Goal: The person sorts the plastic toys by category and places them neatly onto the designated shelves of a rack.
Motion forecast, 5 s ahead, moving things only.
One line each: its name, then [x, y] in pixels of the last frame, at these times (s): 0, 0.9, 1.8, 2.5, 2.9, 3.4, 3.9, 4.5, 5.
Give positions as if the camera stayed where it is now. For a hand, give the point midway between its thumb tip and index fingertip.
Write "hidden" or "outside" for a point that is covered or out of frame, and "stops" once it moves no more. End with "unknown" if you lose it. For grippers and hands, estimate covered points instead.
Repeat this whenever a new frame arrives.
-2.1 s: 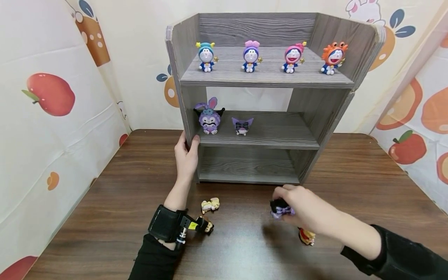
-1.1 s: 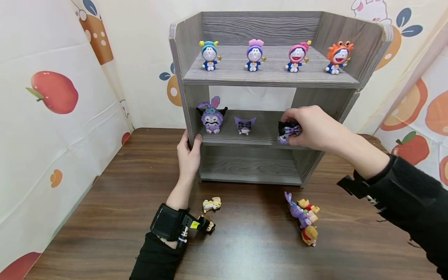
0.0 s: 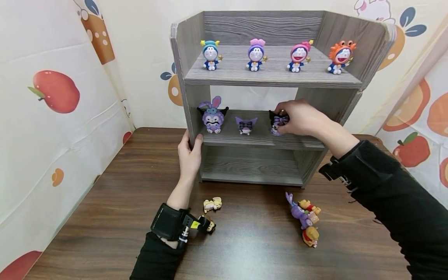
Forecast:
purple rabbit figurine with cake: [300, 213] [300, 213] [300, 213] [300, 213] [300, 215] [295, 204] [293, 208] stops
right hand: [278, 121] [287, 114] [282, 184] [285, 197] [288, 198] [290, 187] [291, 198] [291, 204] [291, 209]

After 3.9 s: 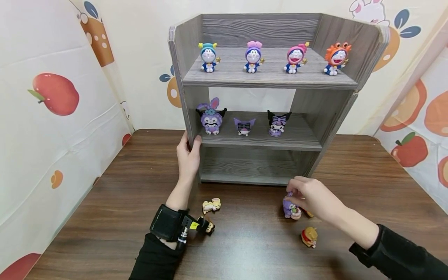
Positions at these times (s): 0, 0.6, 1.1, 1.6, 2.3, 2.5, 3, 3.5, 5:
purple rabbit figurine with cake: [291, 208] [291, 212] [291, 211] [291, 211] [303, 188] [307, 176] [310, 144] [307, 129] [306, 125]
right hand: [289, 198] [289, 204] [290, 209] [290, 211] [302, 188] [306, 176] [309, 142] [305, 125] [303, 110]

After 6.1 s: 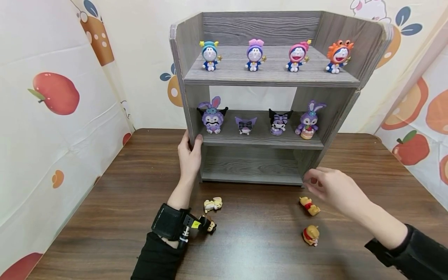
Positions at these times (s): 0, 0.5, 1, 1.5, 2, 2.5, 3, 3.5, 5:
Winnie the Pooh figurine in red shirt: [309, 206] [309, 206] [310, 206] [306, 203] [299, 196] [299, 200] [299, 200] [298, 199] [291, 177]
right hand: [308, 185] [304, 199] [305, 204] [302, 201] [299, 194] [302, 199] [302, 200] [299, 200] [292, 180]

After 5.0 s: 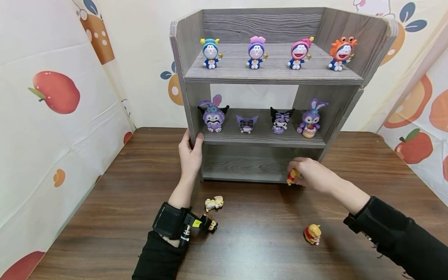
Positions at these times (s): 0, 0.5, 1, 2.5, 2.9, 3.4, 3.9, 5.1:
Winnie the Pooh figurine holding a small pink item: [313, 234] [313, 234] [313, 234] [313, 234] [313, 234] [313, 234] [312, 236] [279, 188]
right hand: [294, 179] [296, 171] [296, 168] [292, 176] [295, 208] [307, 240] [314, 244] [277, 191]

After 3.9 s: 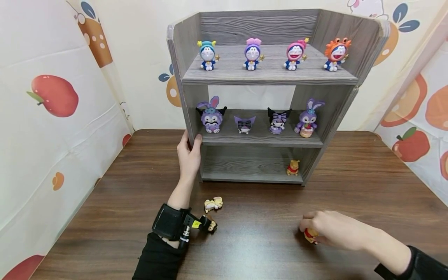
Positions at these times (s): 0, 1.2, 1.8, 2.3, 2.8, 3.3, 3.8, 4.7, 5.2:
Winnie the Pooh figurine holding a small pink item: [311, 235] [277, 187] [272, 167] [269, 164] stops
right hand: [313, 243] [275, 191] [272, 172] [269, 168] [267, 168] [265, 164] [273, 163] [340, 123] [326, 125]

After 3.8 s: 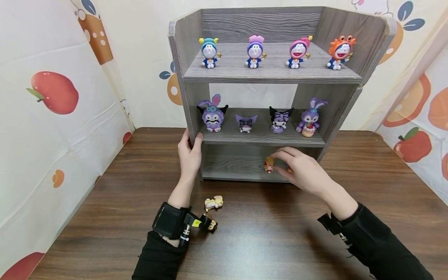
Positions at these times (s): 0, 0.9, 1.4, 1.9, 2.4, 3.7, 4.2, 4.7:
left hand: [197, 129] [198, 129] [197, 129] [198, 129] [191, 124] [238, 171] [227, 200] [221, 208]
right hand: [274, 162] [344, 122] [329, 124] [326, 130] stops

